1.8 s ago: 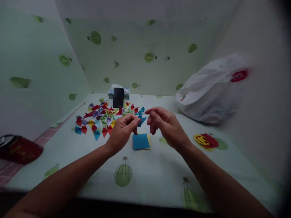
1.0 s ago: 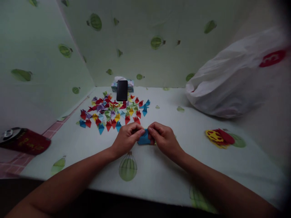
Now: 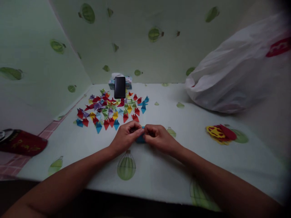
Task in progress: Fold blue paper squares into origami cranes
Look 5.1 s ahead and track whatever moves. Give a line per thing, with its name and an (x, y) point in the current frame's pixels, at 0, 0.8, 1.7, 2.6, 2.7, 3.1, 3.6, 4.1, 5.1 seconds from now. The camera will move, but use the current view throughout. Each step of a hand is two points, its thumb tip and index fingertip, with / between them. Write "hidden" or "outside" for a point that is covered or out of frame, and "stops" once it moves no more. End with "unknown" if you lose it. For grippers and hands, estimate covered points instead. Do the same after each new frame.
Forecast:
partly folded blue origami paper: (143, 131) (141, 130) (143, 131) (147, 136) (147, 138) (145, 134) (146, 135) (144, 135) (144, 131)
left hand: (145, 130)/(141, 132) (143, 126)/(139, 130) (143, 128)/(142, 128) (148, 136)/(145, 138) (148, 137)/(145, 139) (147, 136)/(145, 139) (148, 134)/(143, 138) (145, 132)/(141, 138) (145, 132)/(144, 136)
right hand: (144, 136)/(149, 139) (144, 126)/(146, 134) (144, 127)/(144, 134) (144, 128)/(147, 135) (145, 126)/(148, 134) (144, 129)/(150, 137) (145, 129)/(151, 140) (144, 130)/(150, 140) (143, 128)/(151, 137)

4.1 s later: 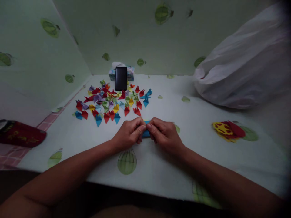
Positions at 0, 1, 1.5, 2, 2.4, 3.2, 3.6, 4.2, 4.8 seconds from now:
partly folded blue origami paper: (146, 130) (147, 125) (144, 122) (144, 122) (144, 121) (148, 125) stops
left hand: (148, 126)/(142, 133) (148, 127)/(146, 130) (144, 119)/(141, 120) (145, 121)/(142, 119) (145, 121)/(141, 119) (147, 126)/(145, 123) (146, 124)/(144, 123) stops
right hand: (146, 125)/(152, 135) (145, 122)/(154, 131) (146, 121)/(148, 125) (148, 125)/(148, 124) (149, 125)/(146, 120) (152, 122)/(152, 124) (147, 124)/(146, 123) (144, 126)/(148, 126) (147, 125)/(147, 128)

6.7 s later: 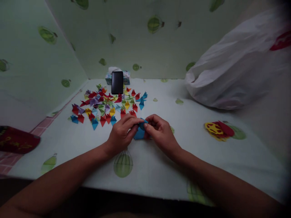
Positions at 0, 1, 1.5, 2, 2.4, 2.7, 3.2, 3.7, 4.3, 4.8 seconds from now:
partly folded blue origami paper: (143, 124) (142, 127) (140, 127) (140, 132) (141, 132) (140, 131) (139, 133) stops
left hand: (137, 125)/(144, 122) (140, 123)/(139, 122) (139, 123)/(139, 122) (142, 126)/(138, 125) (142, 126)/(139, 126) (142, 126)/(139, 125) (142, 127)/(139, 126) (143, 128)/(139, 127) (144, 129)/(140, 128) (143, 129)/(140, 130)
right hand: (143, 124)/(146, 126) (140, 133)/(144, 141) (143, 120)/(149, 131) (140, 127)/(144, 128) (140, 127)/(144, 128) (141, 125)/(144, 129) (141, 126)/(143, 129) (142, 128)/(144, 131) stops

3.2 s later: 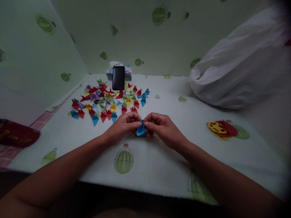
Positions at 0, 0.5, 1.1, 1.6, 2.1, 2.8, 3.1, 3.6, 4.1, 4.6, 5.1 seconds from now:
left hand: (144, 123)/(140, 123) (145, 125)/(141, 124) (146, 126)/(141, 125) (145, 126)/(141, 127) (145, 129)/(142, 130) (145, 134)/(142, 130) (144, 127)/(143, 128) (145, 130)/(143, 128) (143, 123)/(139, 122) stops
right hand: (143, 123)/(145, 126) (144, 125)/(145, 128) (145, 126)/(145, 129) (144, 125)/(145, 130) (143, 125)/(150, 133) (144, 127)/(150, 133) (144, 124)/(150, 131) (144, 124)/(151, 131) (142, 125)/(145, 123) (141, 124)/(146, 125) (143, 126)/(146, 126)

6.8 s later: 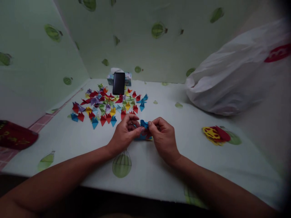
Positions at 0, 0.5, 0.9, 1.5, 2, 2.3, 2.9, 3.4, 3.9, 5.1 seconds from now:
partly folded blue origami paper: (144, 125) (140, 122) (139, 123) (139, 124) (140, 126) (140, 132) (139, 131) (139, 130) (139, 130) (140, 136)
left hand: (145, 128)/(138, 121) (143, 125)/(138, 121) (139, 121)/(135, 119) (136, 119)/(134, 120) (136, 121)/(136, 121) (139, 124)/(139, 125) (140, 125)/(138, 122) (140, 125)/(138, 123) (140, 125)/(138, 125) (141, 127)/(140, 128)
right hand: (147, 121)/(151, 129) (144, 122)/(149, 129) (142, 124)/(146, 130) (142, 125)/(144, 131) (144, 122)/(146, 125) (138, 129)/(138, 128) (138, 129)/(140, 127) (139, 128)/(141, 128) (142, 124)/(140, 128) (138, 129)/(140, 130)

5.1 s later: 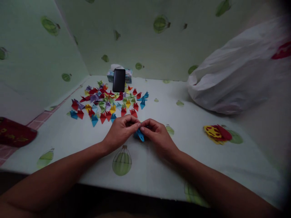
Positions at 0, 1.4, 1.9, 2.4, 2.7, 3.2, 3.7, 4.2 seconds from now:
left hand: (142, 125)/(141, 126) (142, 127)/(140, 127) (143, 126)/(141, 126) (146, 130)/(141, 128) (145, 128)/(141, 127) (141, 128)/(139, 129) stops

